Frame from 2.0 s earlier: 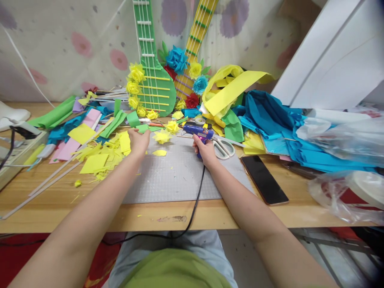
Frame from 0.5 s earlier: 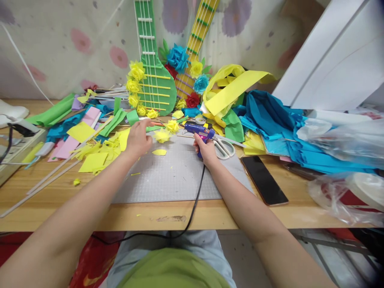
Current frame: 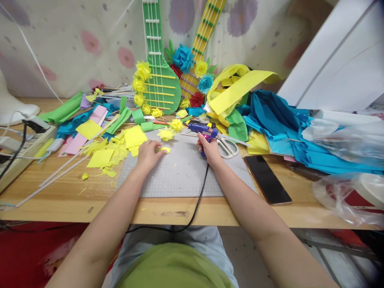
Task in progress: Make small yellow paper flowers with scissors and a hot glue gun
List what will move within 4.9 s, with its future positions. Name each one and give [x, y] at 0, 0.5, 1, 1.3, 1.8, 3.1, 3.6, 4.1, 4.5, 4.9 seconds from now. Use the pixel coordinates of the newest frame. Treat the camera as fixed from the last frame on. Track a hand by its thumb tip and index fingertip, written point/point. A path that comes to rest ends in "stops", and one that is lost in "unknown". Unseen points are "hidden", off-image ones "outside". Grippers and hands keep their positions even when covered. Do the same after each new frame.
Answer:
blue hot glue gun: [204, 131] [203, 131] [203, 131] [200, 134] [185, 145] [186, 143] [201, 133] [202, 131] stops
small yellow paper petal: hidden hidden [160, 145] [151, 142] [161, 144] [164, 145] [163, 145] [158, 132] [163, 130] hidden
left hand: [165, 149]/[160, 147] [162, 150]/[158, 151] [158, 146]/[159, 148] [153, 143]/[155, 140] [161, 145]/[159, 145] [164, 148]/[163, 147] [163, 145]/[161, 144] [158, 135]/[158, 134] [162, 131]/[165, 131] [163, 129]/[168, 130]
right hand: [199, 133]/[199, 142] [197, 134]/[198, 143] [197, 134]/[197, 143] [194, 136]/[194, 144] [182, 150]/[183, 150] [182, 148]/[184, 148] [196, 134]/[195, 144] [198, 133]/[197, 141] stops

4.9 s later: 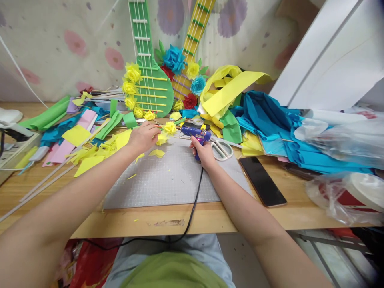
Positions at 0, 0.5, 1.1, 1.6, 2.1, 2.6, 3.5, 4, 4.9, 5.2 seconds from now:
left hand: [156, 135]/[161, 135] [160, 135]/[168, 128] [157, 145]/[168, 127] [148, 147]/[163, 129] [150, 147]/[165, 129] [147, 147]/[161, 129] [158, 139]/[150, 127] [159, 134]/[158, 126] [162, 143]/[157, 128] [151, 131]/[146, 122]

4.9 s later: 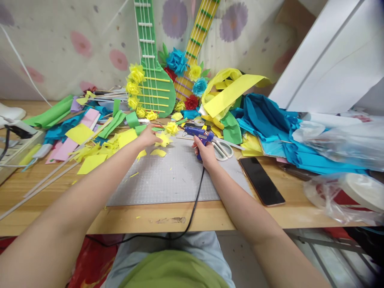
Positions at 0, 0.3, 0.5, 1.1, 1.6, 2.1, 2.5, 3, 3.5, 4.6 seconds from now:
blue hot glue gun: [200, 135] [200, 134] [200, 133] [198, 135] [197, 135] [186, 144] [181, 150] [180, 150] [179, 150] [199, 135]
small yellow paper petal: hidden hidden hidden hidden [157, 152] [148, 145] [155, 149] [155, 149] [157, 150] [151, 141]
left hand: [164, 142]/[159, 127] [154, 131]/[148, 122] [147, 131]/[144, 128] [155, 152]/[151, 154] [155, 153]/[152, 154] [150, 147]/[143, 143] [157, 150]/[148, 145] [157, 151]/[149, 145] [159, 152]/[151, 146] [151, 143]/[145, 139]
right hand: [195, 136]/[195, 145] [195, 136]/[195, 145] [195, 136]/[194, 146] [193, 137]/[193, 147] [193, 138]/[193, 146] [181, 149]/[184, 152] [176, 156]/[178, 155] [176, 156]/[178, 156] [175, 155]/[177, 155] [197, 135]/[193, 142]

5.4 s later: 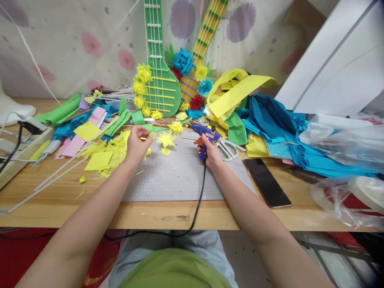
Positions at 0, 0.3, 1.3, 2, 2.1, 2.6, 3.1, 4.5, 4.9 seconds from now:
left hand: [152, 137]/[145, 131] [157, 136]/[153, 126] [161, 138]/[168, 133] [169, 137]/[176, 131] [171, 139]/[178, 132] [157, 149]/[169, 129] [153, 149]/[169, 132] [160, 141]/[152, 130] [155, 135]/[149, 122]

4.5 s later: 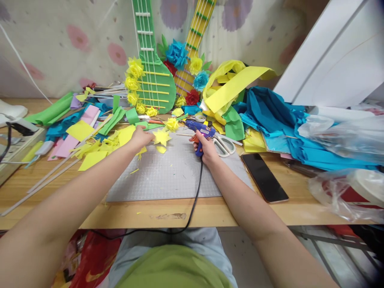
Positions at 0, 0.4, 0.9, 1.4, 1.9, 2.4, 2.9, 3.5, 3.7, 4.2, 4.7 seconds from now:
blue hot glue gun: [201, 130] [201, 129] [201, 129] [201, 130] [200, 130] [193, 135] [182, 143] [181, 143] [181, 143] [197, 131] [200, 130]
small yellow paper petal: hidden hidden hidden [162, 149] [159, 145] [158, 143] [156, 144] [158, 145] [159, 146] [151, 139] [151, 141]
left hand: [155, 139]/[147, 127] [150, 132]/[143, 120] [161, 149]/[162, 147] [158, 149]/[160, 149] [156, 145]/[158, 145] [156, 146]/[156, 148] [156, 146]/[155, 148] [158, 147]/[157, 150] [159, 148]/[158, 151] [150, 142]/[150, 141] [150, 135]/[152, 134]
right hand: [198, 130]/[194, 139] [198, 130]/[194, 139] [198, 130]/[194, 138] [197, 131]/[194, 138] [196, 132]/[193, 139] [186, 139]/[187, 146] [177, 150]/[178, 148] [176, 150]/[178, 150] [176, 150]/[179, 150] [193, 133]/[192, 143] [196, 131]/[195, 139]

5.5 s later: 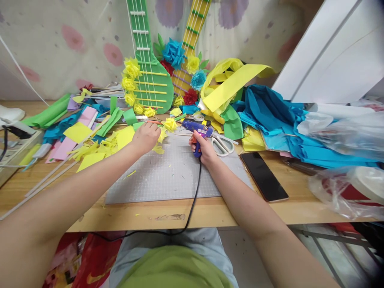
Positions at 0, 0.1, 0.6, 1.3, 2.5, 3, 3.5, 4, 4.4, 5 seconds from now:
blue hot glue gun: [199, 130] [199, 130] [199, 130] [199, 130] [199, 130] [199, 129] [198, 129] [195, 130] [188, 136] [181, 142]
small yellow paper petal: hidden hidden hidden hidden hidden hidden [159, 149] [147, 144] [151, 146] [150, 145]
left hand: [155, 134]/[157, 136] [156, 133]/[158, 135] [158, 145]/[158, 138] [147, 149]/[160, 137] [147, 148]/[160, 136] [144, 141]/[145, 134] [157, 150]/[157, 150] [148, 145]/[145, 144] [152, 150]/[147, 147] [149, 145]/[147, 146]
right hand: [195, 130]/[193, 140] [194, 130]/[192, 140] [195, 130]/[193, 139] [195, 131]/[193, 139] [195, 130]/[193, 139] [196, 130]/[194, 139] [195, 130]/[194, 139] [191, 133]/[190, 141] [183, 139]/[184, 148] [176, 149]/[178, 149]

